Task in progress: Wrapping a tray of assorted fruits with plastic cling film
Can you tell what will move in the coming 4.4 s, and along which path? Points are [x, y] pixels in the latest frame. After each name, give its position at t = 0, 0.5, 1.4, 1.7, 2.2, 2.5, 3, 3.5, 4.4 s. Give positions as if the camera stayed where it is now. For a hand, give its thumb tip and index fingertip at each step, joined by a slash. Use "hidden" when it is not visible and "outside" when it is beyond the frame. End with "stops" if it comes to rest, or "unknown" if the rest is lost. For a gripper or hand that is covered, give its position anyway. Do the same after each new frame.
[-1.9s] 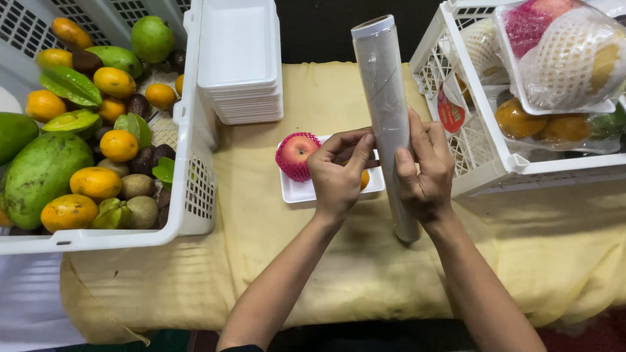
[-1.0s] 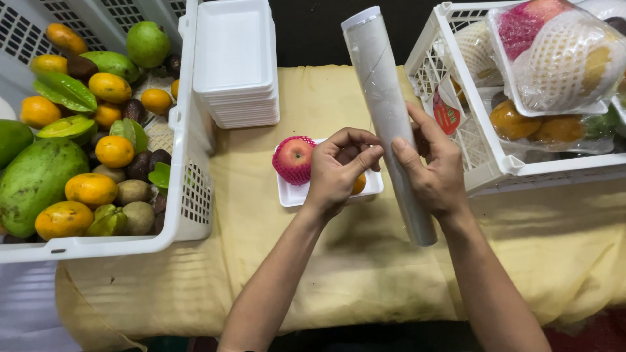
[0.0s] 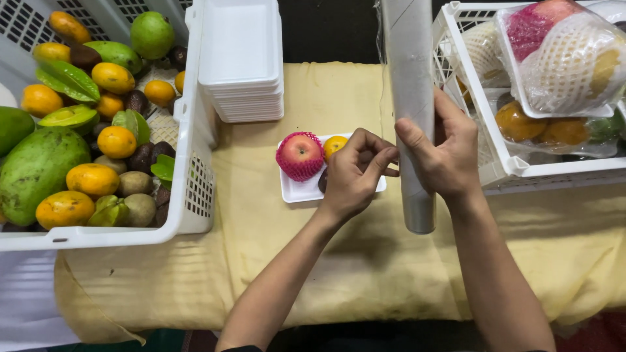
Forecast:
roll of cling film: [413, 108] [409, 111] [432, 86] [442, 77] [402, 106] [390, 119] [388, 127] [389, 157] [404, 177]
left hand: [394, 150]/[388, 154] [377, 144]/[378, 150] [406, 160]/[386, 172] [398, 151]/[381, 164] [378, 141]/[376, 126] [368, 134]/[369, 134] [350, 136]/[352, 134] [337, 125]/[342, 130] [352, 124]/[355, 128]
right hand: [396, 120]/[407, 101] [406, 108]/[403, 115] [413, 74]/[429, 76] [419, 61]/[451, 47] [409, 104]/[410, 63] [394, 117]/[397, 76] [382, 128]/[398, 85] [382, 154]/[386, 112] [389, 176]/[399, 142]

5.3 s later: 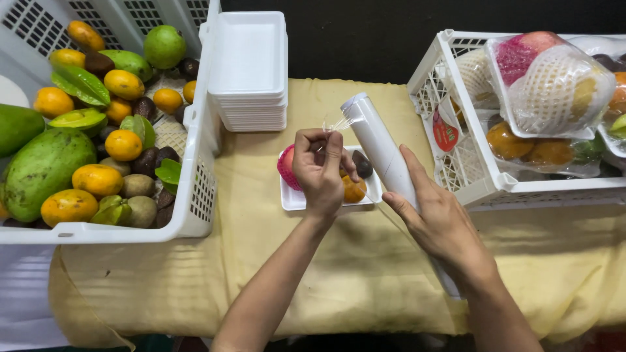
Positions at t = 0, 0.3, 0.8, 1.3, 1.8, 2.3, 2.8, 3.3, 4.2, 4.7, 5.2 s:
roll of cling film: [404, 194] [401, 180] [415, 166] [438, 151] [453, 126] [463, 119] [473, 118] [448, 125] [405, 155] [398, 154] [399, 178]
left hand: [336, 133]/[332, 139] [334, 132]/[342, 131] [365, 145]/[369, 153] [386, 159]/[387, 168] [420, 188]/[418, 182] [421, 192]/[415, 190] [408, 184]/[404, 182] [406, 187]/[402, 192] [349, 138]/[364, 148] [341, 139]/[350, 145] [350, 100]/[364, 106]
right hand: [387, 193]/[402, 150] [395, 168]/[405, 135] [408, 169]/[426, 128] [434, 150]/[445, 126] [457, 123]/[455, 107] [466, 115]/[466, 95] [483, 105]/[476, 96] [457, 117]/[442, 76] [393, 158]/[404, 139] [385, 165]/[399, 133] [386, 181]/[394, 152]

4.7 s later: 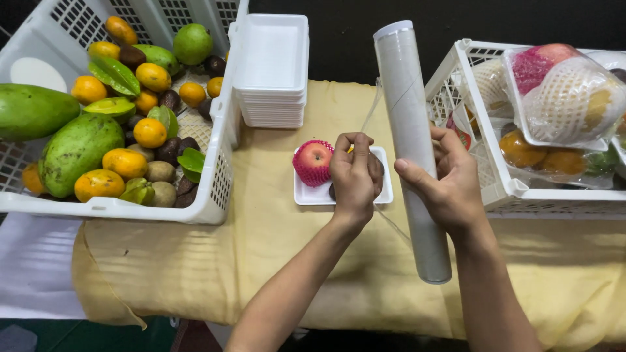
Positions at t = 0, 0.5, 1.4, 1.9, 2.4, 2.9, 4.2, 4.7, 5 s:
roll of cling film: [413, 154] [413, 177] [416, 155] [447, 144] [462, 132] [429, 164] [433, 154] [421, 151] [430, 154]
left hand: [358, 137]/[367, 143] [370, 100]/[383, 107] [351, 134]/[387, 135] [389, 198]/[395, 210] [380, 197]/[388, 211] [377, 144]/[400, 161] [268, 126]/[282, 138] [243, 139]/[258, 142] [242, 140]/[260, 140]
right hand: [400, 163]/[415, 134] [400, 178]/[409, 153] [389, 156]/[403, 156] [430, 140]/[441, 153] [434, 139]/[455, 149] [430, 156]/[427, 128] [417, 169]/[411, 162] [412, 169]/[407, 161] [424, 165]/[410, 163]

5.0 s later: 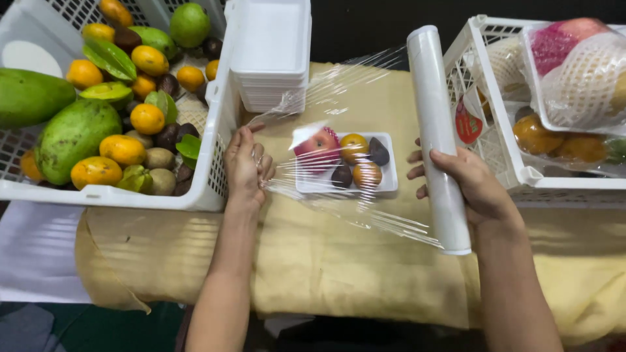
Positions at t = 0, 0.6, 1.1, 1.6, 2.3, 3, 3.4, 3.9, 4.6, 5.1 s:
roll of cling film: [439, 141] [433, 150] [429, 153] [438, 156] [432, 162] [431, 162] stops
left hand: [242, 126]/[260, 126] [240, 134]/[250, 125] [245, 139]/[259, 136] [250, 140]/[257, 145] [263, 145]/[264, 151] [256, 137]/[253, 138] [301, 148]/[288, 123] [341, 156]/[297, 142] [314, 144]/[308, 132] [357, 142]/[328, 126]
right hand: [432, 152]/[418, 150] [438, 153]/[427, 142] [431, 154]/[425, 142] [433, 158]/[438, 124] [420, 172]/[428, 139] [422, 163]/[430, 131] [397, 162]/[404, 129] [378, 164]/[388, 146] [385, 171]/[397, 146] [386, 172]/[395, 144]

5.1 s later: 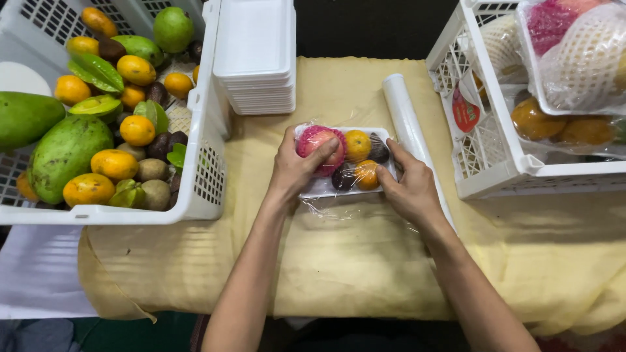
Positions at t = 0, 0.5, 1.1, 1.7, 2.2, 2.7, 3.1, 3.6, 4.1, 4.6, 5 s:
roll of cling film: [417, 158] [421, 157] [439, 165] [459, 167] [447, 168] [436, 180] [401, 185] [386, 187] [368, 192] stops
white foam tray of assorted fruit: [344, 161] [343, 163] [331, 152] [310, 142] [318, 137] [337, 127] [357, 106] [349, 113] [353, 121] stops
left hand: [345, 141]/[318, 126] [325, 145]/[309, 133] [286, 135]/[285, 124] [243, 124]/[267, 112] [236, 118]/[249, 116] [239, 101]/[262, 97] [254, 79]/[272, 82] [252, 92]/[265, 92] [268, 97]/[286, 95] [266, 99]/[294, 91] [267, 149]/[294, 121]
right hand: [380, 168]/[389, 140] [408, 156]/[419, 121] [428, 152]/[424, 152] [463, 143]/[447, 146] [449, 149]/[426, 167] [433, 163]/[423, 154] [386, 149]/[379, 141] [375, 168]/[380, 160] [426, 57]/[405, 26] [373, 90]/[390, 54] [373, 92]/[391, 49]

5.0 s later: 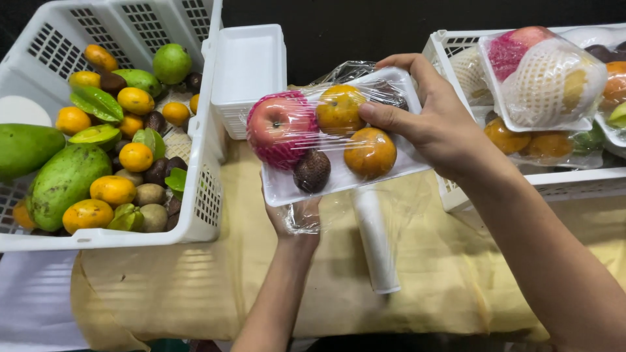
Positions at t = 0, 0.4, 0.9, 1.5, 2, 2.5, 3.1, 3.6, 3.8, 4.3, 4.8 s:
roll of cling film: [367, 199] [367, 199] [366, 195] [301, 198] [286, 218] [257, 191] [244, 149] [236, 127] [248, 139] [274, 155] [264, 159]
white foam tray of assorted fruit: [342, 136] [344, 127] [341, 117] [396, 128] [451, 151] [447, 158] [397, 150] [356, 162] [338, 177] [323, 193] [316, 197]
left hand: [265, 164]/[290, 138] [241, 200]/[255, 156] [352, 179]/[355, 170] [302, 182]/[308, 194] [275, 186]/[297, 182] [252, 170]/[263, 170] [241, 119]/[244, 129] [226, 96]/[231, 99] [246, 95]/[247, 89] [260, 118]/[258, 104] [252, 123]/[245, 109]
right hand: [363, 109]/[377, 72] [370, 101]/[384, 67] [373, 86]/[387, 51] [432, 98]/[438, 61] [488, 123]/[487, 76] [478, 137]/[476, 90] [419, 138]/[437, 100] [372, 150]/[393, 116] [350, 166]/[370, 136] [334, 186]/[349, 159] [299, 129]/[303, 109]

